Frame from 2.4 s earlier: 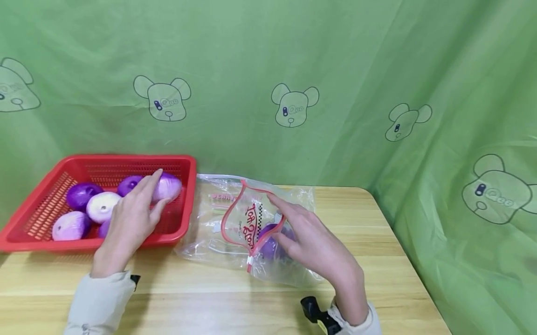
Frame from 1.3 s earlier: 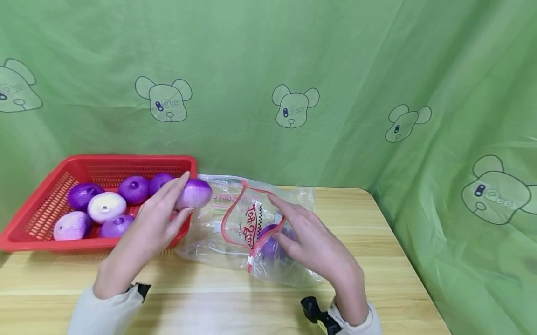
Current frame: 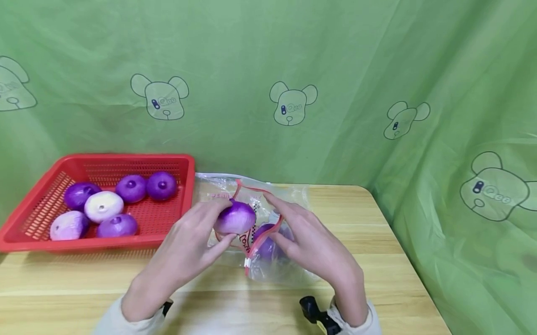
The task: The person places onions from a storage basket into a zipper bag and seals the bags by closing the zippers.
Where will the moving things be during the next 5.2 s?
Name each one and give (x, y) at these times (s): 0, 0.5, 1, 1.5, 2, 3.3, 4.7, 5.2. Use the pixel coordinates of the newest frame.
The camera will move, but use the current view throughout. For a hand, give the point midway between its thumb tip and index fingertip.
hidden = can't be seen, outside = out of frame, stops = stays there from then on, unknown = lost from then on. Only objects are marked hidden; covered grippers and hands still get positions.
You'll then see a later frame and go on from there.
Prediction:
purple and white onion: (236, 219) (246, 220) (296, 221) stops
clear bag with red zipper: (268, 234) (262, 237) (264, 235) (264, 224) (267, 213) (277, 234) stops
left hand: (248, 218) (257, 222) (255, 226) (251, 229) (254, 232) (228, 213) (137, 219) (141, 216)
right hand: (280, 212) (272, 217) (279, 211) (289, 201) (299, 195) (304, 214) (298, 215) (297, 216)

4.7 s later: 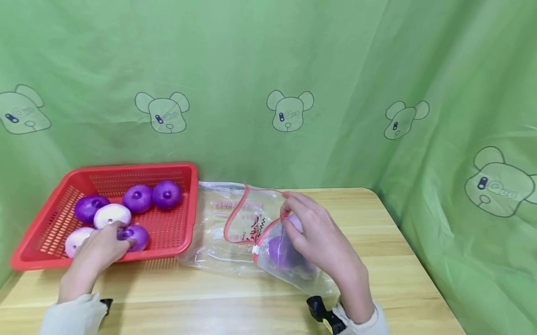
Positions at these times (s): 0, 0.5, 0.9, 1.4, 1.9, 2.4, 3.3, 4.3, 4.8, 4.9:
purple onion: (133, 238) (133, 234) (127, 229) (137, 219) (147, 216) (158, 212) (171, 215) (222, 204) (252, 220) (253, 220)
left hand: (145, 228) (148, 226) (149, 221) (156, 214) (169, 211) (177, 208) (190, 213) (238, 205) (265, 224) (267, 227)

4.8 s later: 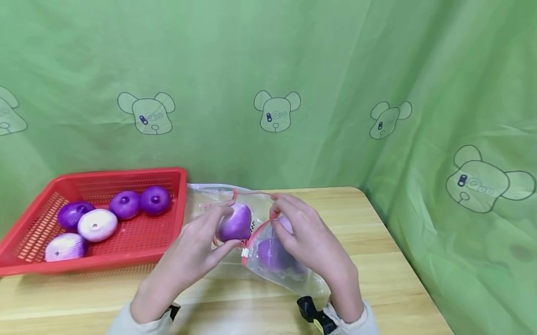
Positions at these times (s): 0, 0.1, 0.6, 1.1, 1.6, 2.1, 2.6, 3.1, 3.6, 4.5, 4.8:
purple onion: (235, 222) (236, 223) (235, 224) (267, 225) stops
left hand: (251, 226) (254, 228) (253, 226) (252, 223) (247, 227) (253, 234) (261, 251) (257, 256) (249, 244) (165, 216) (143, 214)
right hand: (285, 219) (284, 220) (281, 221) (284, 220) (294, 209) (286, 217) (294, 216) (300, 216) (303, 218) (289, 219) (292, 220)

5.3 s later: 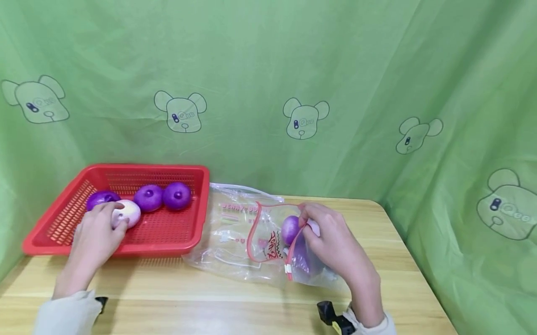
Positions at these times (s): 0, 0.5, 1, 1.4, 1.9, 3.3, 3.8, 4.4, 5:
pale lilac onion: (97, 235) (99, 236) (101, 236) (104, 239) (109, 232) (134, 211) (144, 210) (173, 210) (233, 218)
left hand: (140, 212) (135, 222) (119, 234) (120, 229) (128, 219) (153, 197) (164, 199) (191, 201) (250, 213)

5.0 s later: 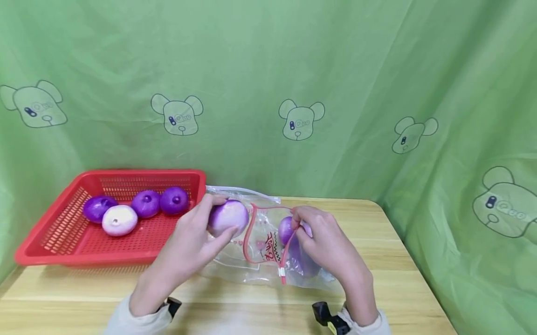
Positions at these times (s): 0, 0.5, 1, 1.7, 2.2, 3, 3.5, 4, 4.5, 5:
pale lilac onion: (228, 219) (252, 230) (264, 241) (277, 250) stops
left hand: (245, 214) (270, 227) (284, 238) (284, 242) (279, 241) (237, 218) (200, 211) (162, 205) (155, 215) (153, 225)

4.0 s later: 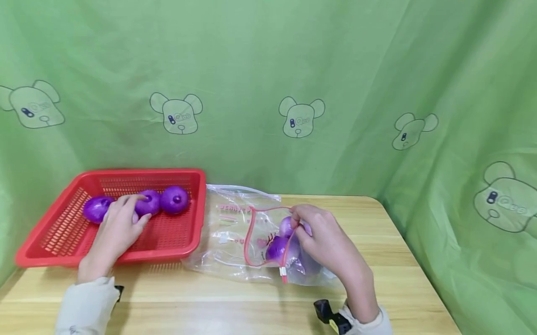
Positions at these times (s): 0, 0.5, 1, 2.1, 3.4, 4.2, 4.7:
white and lilac onion: (121, 219) (126, 221) (126, 225) (151, 231) (167, 210) (179, 206) (201, 215)
left hand: (163, 205) (156, 214) (153, 225) (176, 217) (191, 205) (201, 199) (219, 209)

